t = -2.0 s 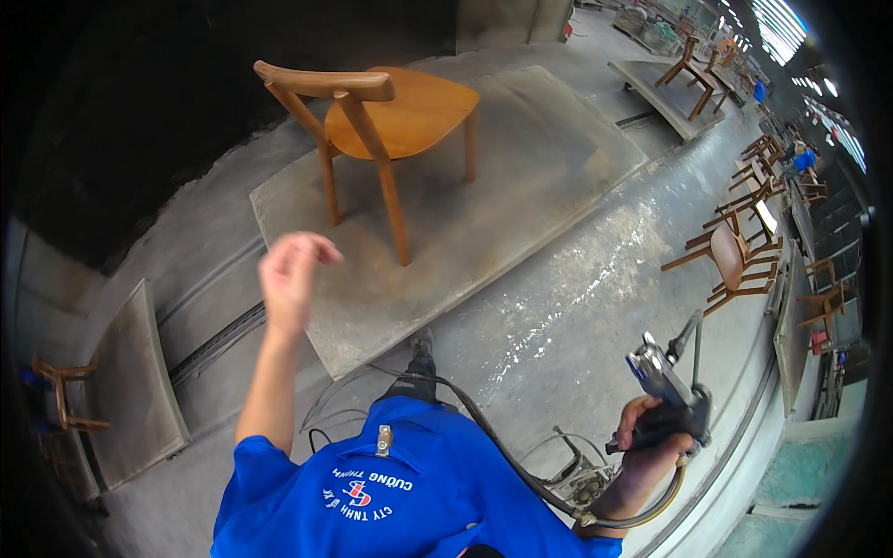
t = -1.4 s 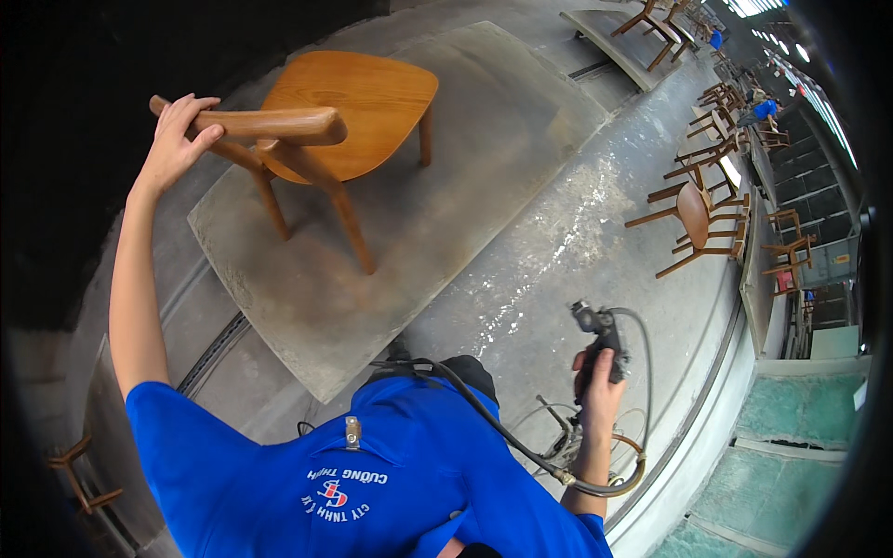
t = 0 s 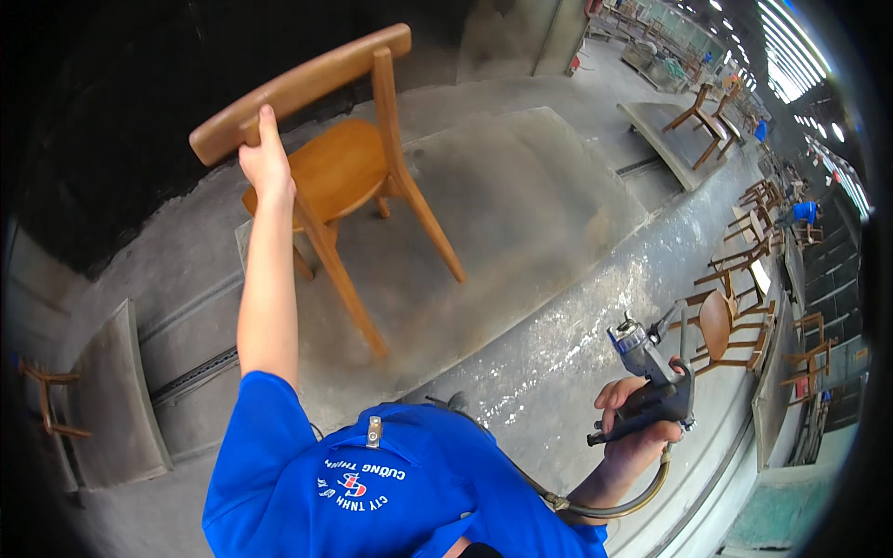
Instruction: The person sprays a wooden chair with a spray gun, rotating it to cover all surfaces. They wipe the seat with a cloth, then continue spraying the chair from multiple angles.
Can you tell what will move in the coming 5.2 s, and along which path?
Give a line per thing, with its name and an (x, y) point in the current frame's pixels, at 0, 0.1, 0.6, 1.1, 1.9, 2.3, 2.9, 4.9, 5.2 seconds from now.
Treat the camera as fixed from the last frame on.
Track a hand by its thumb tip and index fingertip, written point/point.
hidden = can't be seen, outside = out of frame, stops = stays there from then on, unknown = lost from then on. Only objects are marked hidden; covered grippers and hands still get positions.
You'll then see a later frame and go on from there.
wooden chair: (335, 174) (334, 168) (329, 154) (302, 141) (307, 137) (312, 138) (322, 132) (401, 207) (413, 181)
spray gun with hose: (653, 384) (634, 384) (602, 419) (607, 356) (517, 135) (520, 168) (513, 250) (514, 430) (536, 494)
left hand: (267, 109)/(264, 121) (260, 96)/(256, 110) (266, 94)/(225, 104) (344, 269)/(334, 275) (328, 293)/(321, 295) (332, 296)/(324, 299) (326, 279)/(317, 284) (418, 291)/(397, 288) (391, 318)/(388, 320)
right hand: (680, 440)/(664, 352) (660, 440)/(636, 362) (623, 432)/(609, 404) (633, 363)/(623, 337) (540, 140)/(515, 131) (541, 164)/(516, 162) (512, 252)/(510, 247) (511, 449)/(521, 425) (542, 501)/(531, 496)

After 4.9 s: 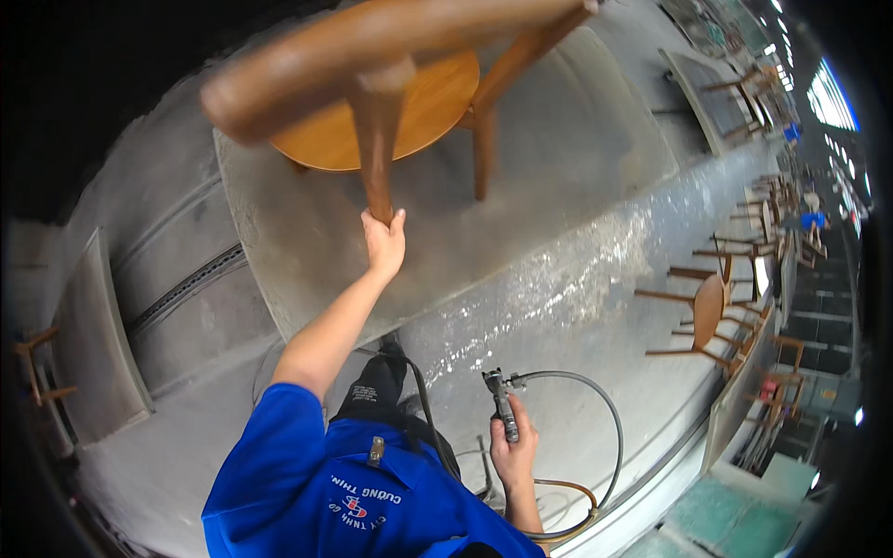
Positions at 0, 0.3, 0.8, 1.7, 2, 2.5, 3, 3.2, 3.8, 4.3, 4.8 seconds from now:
wooden chair: (391, 105) (411, 75) (411, 75) (411, 75) (411, 75) (411, 75) (411, 75) (411, 75) (411, 75) (411, 75) (439, 73)
spray gun with hose: (501, 402) (514, 471) (583, 527) (677, 392) (763, 369) (837, 402) (774, 410) (772, 397) (769, 371) (808, 358) (706, 362)
left hand: (401, 211)/(375, 205) (366, 241)/(362, 242) (291, 413)/(294, 418) (382, 367)/(383, 371) (421, 361)/(422, 365) (441, 331)/(440, 332) (398, 363)/(398, 363) (401, 334)/(399, 333) (403, 359)/(401, 361) (303, 236)/(321, 234) (307, 88)/(342, 84)
right hand: (495, 423)/(509, 397) (519, 481)/(507, 471) (598, 550)/(566, 525) (703, 394)/(666, 391) (780, 396)/(753, 361) unknown

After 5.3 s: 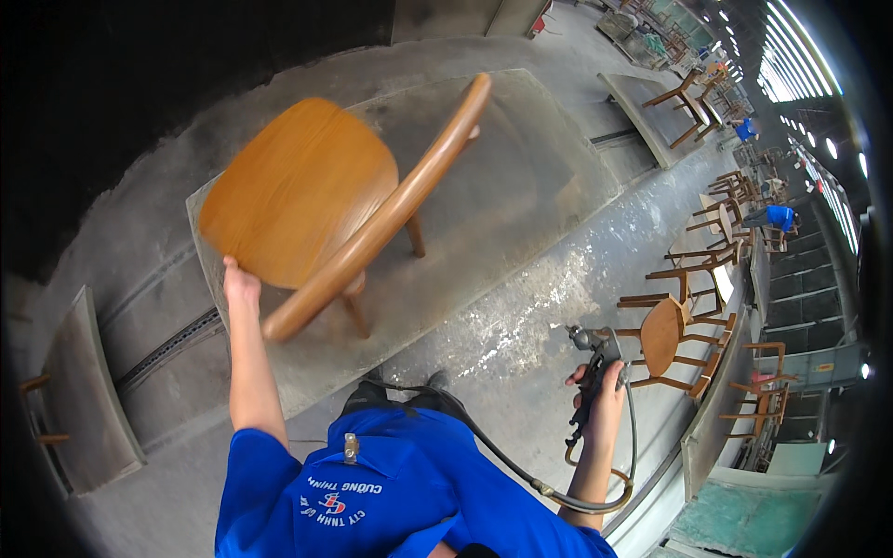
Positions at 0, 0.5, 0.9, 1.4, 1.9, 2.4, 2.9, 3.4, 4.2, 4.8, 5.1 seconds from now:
wooden chair: (314, 202) (257, 301) (331, 227) (335, 216) (330, 188) (311, 146) (309, 134) (304, 142) (273, 160) stops
spray gun with hose: (597, 365) (664, 296) (779, 218) outside (759, 366) (704, 362) (623, 340) (642, 286) (642, 227) (624, 168) (607, 152)
left hand: (226, 255)/(239, 241) (214, 385)/(222, 360) (383, 300)/(400, 290) (364, 307)/(366, 262) (337, 258)/(356, 208) (318, 174)/(290, 138) (296, 140)/(262, 120) (233, 146)/(206, 151) (207, 179)/(181, 196) (211, 191)/(188, 206) (211, 194)/(187, 209)
right hand: (623, 360)/(592, 361) (686, 291)/(657, 291) (808, 233)/(758, 213) outside (782, 398)/(741, 371) (733, 401)/(684, 362) (642, 358)/(610, 351) (654, 280)/(630, 291) (664, 218)/(636, 240) (658, 177)/(615, 176) (644, 157)/(608, 168)

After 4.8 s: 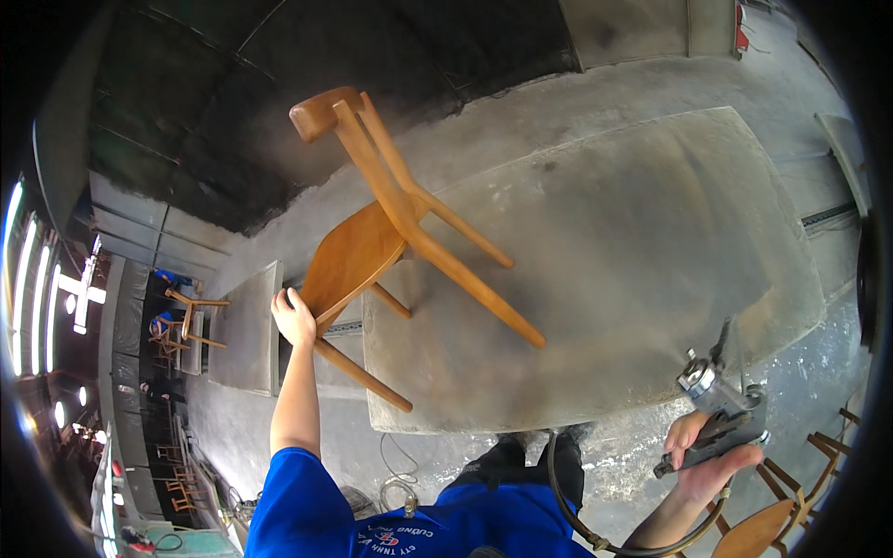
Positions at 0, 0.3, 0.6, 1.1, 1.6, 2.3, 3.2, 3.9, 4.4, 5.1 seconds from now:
wooden chair: (366, 248) (368, 252) (368, 251) (368, 251) (372, 251) (380, 208) (362, 195) (360, 198) (364, 203) (382, 200)
spray gun with hose: (723, 412) (718, 363) (710, 343) (639, 315) (635, 332) (411, 491) (402, 426) (396, 356) (401, 368) (417, 363)
left hand: (290, 290)/(282, 292) (289, 293)/(280, 294) (289, 300)/(281, 300) (284, 302)/(275, 301) (283, 304)/(275, 303) (380, 342)/(378, 345) (369, 330)/(367, 327) (371, 335)/(368, 335) (376, 343)/(372, 343) (385, 343)/(379, 340)
right hand: (764, 460)/(696, 421) (774, 403)/(703, 394) (761, 368)/(690, 357) (648, 308)/(626, 331) (636, 324)/(624, 348) (391, 554)/(428, 488) (377, 450)/(414, 427) (390, 361)/(397, 370) (394, 378)/(402, 378) (401, 371)/(427, 361)

